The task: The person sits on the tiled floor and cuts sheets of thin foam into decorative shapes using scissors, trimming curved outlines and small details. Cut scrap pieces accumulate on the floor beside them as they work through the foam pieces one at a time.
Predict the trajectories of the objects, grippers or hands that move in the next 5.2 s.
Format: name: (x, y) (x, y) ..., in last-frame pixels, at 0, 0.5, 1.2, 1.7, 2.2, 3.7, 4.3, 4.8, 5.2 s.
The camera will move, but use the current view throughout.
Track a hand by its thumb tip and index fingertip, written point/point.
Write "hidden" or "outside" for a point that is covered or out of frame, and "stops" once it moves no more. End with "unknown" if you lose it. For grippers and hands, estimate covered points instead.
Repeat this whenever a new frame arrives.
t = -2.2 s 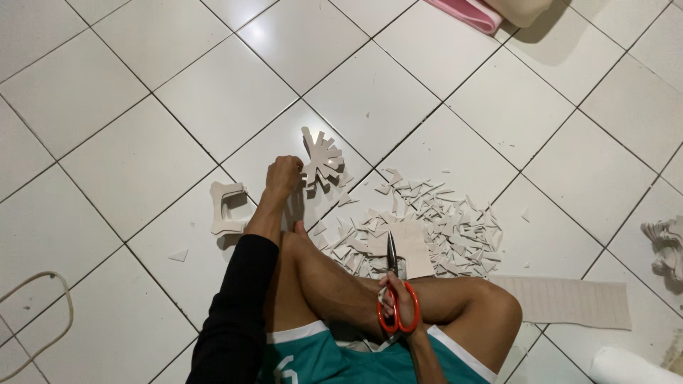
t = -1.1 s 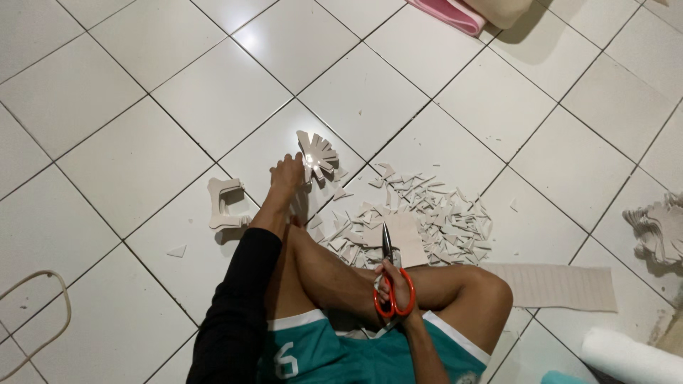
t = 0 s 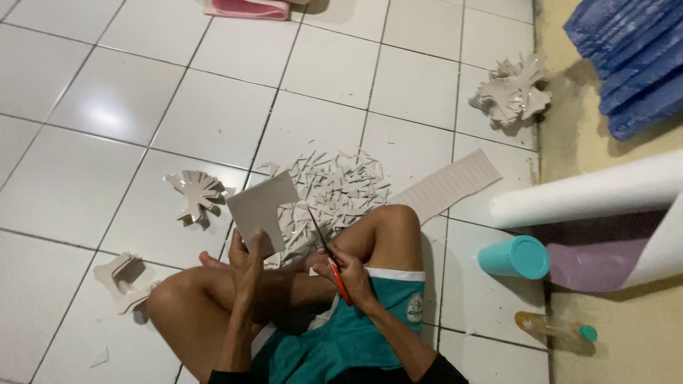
orange-handled scissors: (332, 261) (328, 268) (314, 275) (317, 273) (322, 268) (328, 268) (331, 266) (334, 266) (341, 263)
notched beige foam sheet: (259, 211) (232, 207) (228, 217) (237, 219) (255, 231) (273, 259) (274, 262) (280, 267) (281, 266)
left hand: (265, 230)/(256, 227) (253, 233)/(247, 226) (257, 245)/(250, 237) (257, 243)/(248, 230) (269, 248)/(255, 234) (259, 237)/(252, 218) (257, 236)/(250, 222) (265, 242)/(255, 224) (264, 242)/(258, 230)
right hand: (314, 264)/(317, 246) (317, 267)/(311, 271) (302, 279)/(295, 274) (304, 278)/(312, 284) (307, 273)/(309, 282) (321, 278)/(323, 286) (330, 281)/(328, 289) (326, 274)/(328, 279) (345, 266)/(334, 261)

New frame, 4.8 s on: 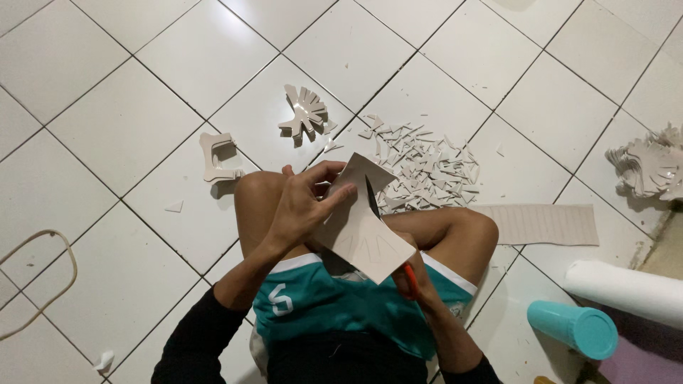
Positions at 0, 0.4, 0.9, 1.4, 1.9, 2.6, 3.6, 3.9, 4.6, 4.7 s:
orange-handled scissors: (394, 246) (395, 246) (394, 264) (390, 265) (385, 270) (388, 240) (427, 200) (388, 211) (369, 225) (369, 225)
notched beige foam sheet: (360, 221) (362, 221) (376, 222) (387, 219) (392, 219) (338, 241) (369, 216) (313, 159) stops
left hand: (352, 190)/(349, 169) (352, 189)/(349, 176) (350, 193)/(345, 171) (352, 197)/(346, 181) (358, 199)/(351, 184) (333, 201)/(352, 161) (375, 227)/(375, 211) (341, 172)/(353, 172) (339, 179)/(344, 173) (339, 179)/(345, 174)
right hand: (384, 249)/(380, 254) (398, 251)/(389, 241) (395, 248)/(378, 239) (381, 244)/(367, 261) (372, 245)/(362, 252) (374, 239)/(371, 243) (390, 196)/(398, 193) (371, 211)/(379, 197) (361, 225)/(348, 214) (360, 226)/(348, 216)

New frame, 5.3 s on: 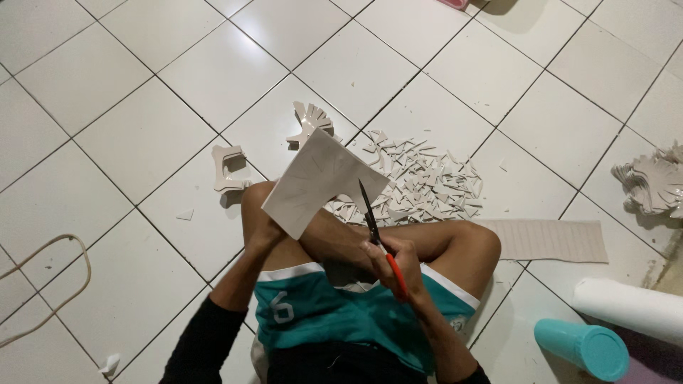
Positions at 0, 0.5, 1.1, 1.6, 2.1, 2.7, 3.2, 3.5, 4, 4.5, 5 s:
orange-handled scissors: (379, 243) (383, 245) (383, 244) (386, 237) (386, 248) (377, 246) (383, 247) (378, 242) (385, 242) (392, 242) (367, 254)
notched beige foam sheet: (320, 179) (329, 210) (333, 220) (357, 228) (328, 218) (310, 177) (316, 182) (326, 186) (341, 202) (326, 197) (327, 146)
left hand: (314, 176)/(324, 167) (340, 198)/(335, 188) (335, 206)/(331, 199) (346, 216)/(346, 206) (324, 202)/(325, 201) (338, 204)/(345, 201) (340, 205)/(344, 203) (344, 210)/(344, 213) (352, 229)/(353, 239) (337, 225)/(337, 223) (327, 182)/(319, 159)
right hand: (366, 243)/(368, 258) (370, 247)/(356, 240) (376, 244)/(371, 269) (377, 239)/(363, 255) (380, 247)/(370, 254) (366, 242)/(357, 239) (371, 242)/(370, 259) (367, 239)/(363, 245) (376, 237)/(371, 253) (383, 236)/(379, 256) (363, 255)/(353, 257)

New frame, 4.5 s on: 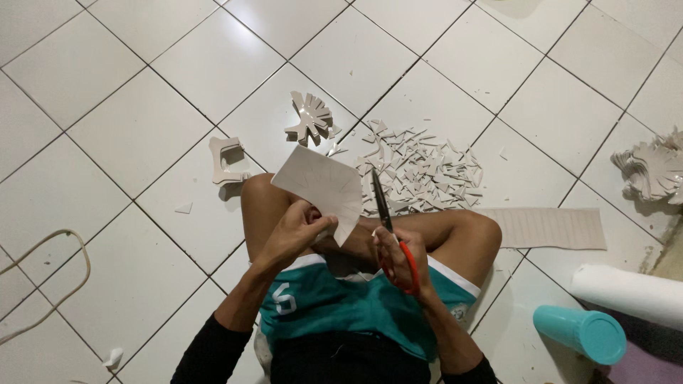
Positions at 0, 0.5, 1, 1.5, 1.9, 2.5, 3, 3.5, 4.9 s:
orange-handled scissors: (391, 233) (365, 246) (364, 237) (368, 240) (374, 240) (378, 240) (381, 238) (382, 229) (413, 203)
notched beige foam sheet: (323, 189) (324, 136) (343, 143) (346, 147) (357, 161) (352, 177) (347, 186) (354, 192) (361, 175)
left hand: (336, 217)/(335, 214) (325, 173)/(316, 149) (343, 192)/(332, 161) (346, 195)/(335, 164) (353, 205)/(348, 176) (344, 181)/(306, 130) (328, 178)/(321, 162) (325, 200)/(312, 189) (318, 173)/(309, 151)
right hand: (382, 228)/(378, 247) (362, 246)/(352, 249) (356, 239)/(348, 232) (356, 240)/(356, 251) (358, 238)/(361, 255) (366, 243)/(368, 260) (373, 242)/(374, 265) (378, 238)/(358, 239) (381, 206)/(387, 197)

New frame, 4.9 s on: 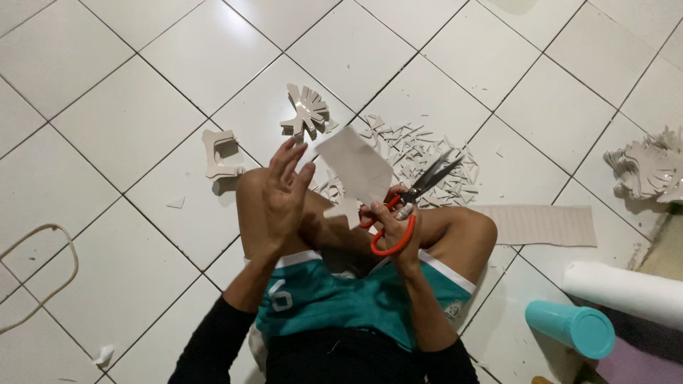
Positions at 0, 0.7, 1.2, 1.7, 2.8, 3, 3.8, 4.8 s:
orange-handled scissors: (408, 199) (361, 228) (361, 228) (362, 234) (370, 226) (373, 227) (377, 217) (406, 199)
notched beige foam sheet: (356, 171) (339, 134) (348, 144) (344, 153) (342, 179) (346, 180) (355, 191) (350, 191)
left hand: (313, 168)/(303, 145) (335, 178)/(327, 157) (341, 190)/(334, 166) (325, 170)/(311, 137) (338, 196)/(331, 184) (331, 189)/(321, 174) (330, 208)/(317, 201) (332, 179)/(327, 148)
right hand: (376, 202)/(382, 193) (353, 230)/(346, 223) (352, 229)/(346, 228) (352, 234)/(354, 241) (363, 232)/(365, 253) (370, 233)/(364, 253) (373, 222)/(369, 241) (383, 207)/(385, 194)

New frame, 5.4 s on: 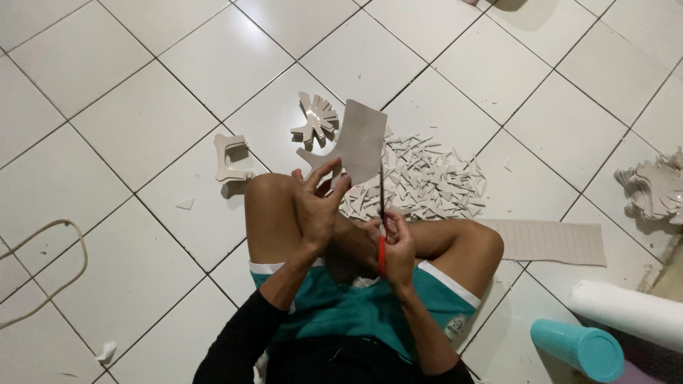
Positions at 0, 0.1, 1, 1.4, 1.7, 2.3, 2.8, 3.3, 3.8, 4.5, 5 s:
orange-handled scissors: (382, 222) (377, 238) (371, 231) (372, 233) (370, 239) (375, 237) (378, 234) (383, 231) (384, 230) (380, 238) (397, 226)
notched beige foam sheet: (357, 144) (352, 137) (366, 155) (366, 158) (359, 162) (367, 184) (355, 188) (357, 203) (361, 201) (327, 185) (353, 208)
left hand: (347, 181)/(338, 162) (340, 174)/(332, 154) (352, 195)/(343, 171) (355, 197)/(338, 164) (336, 172)/(328, 131) (347, 194)/(351, 168) (345, 190)/(340, 175) (348, 212)/(341, 195) (352, 212)/(353, 203) (333, 192)/(335, 197) (351, 222)/(340, 198)
right hand: (369, 226)/(375, 215) (370, 236)/(362, 230) (362, 233)/(354, 228) (360, 234)/(359, 245) (360, 240)/(362, 242) (364, 239)/(367, 258) (370, 241)/(375, 264) (375, 233)/(370, 250) (372, 230)/(369, 254) (369, 240)/(362, 238) (377, 228)/(376, 237)

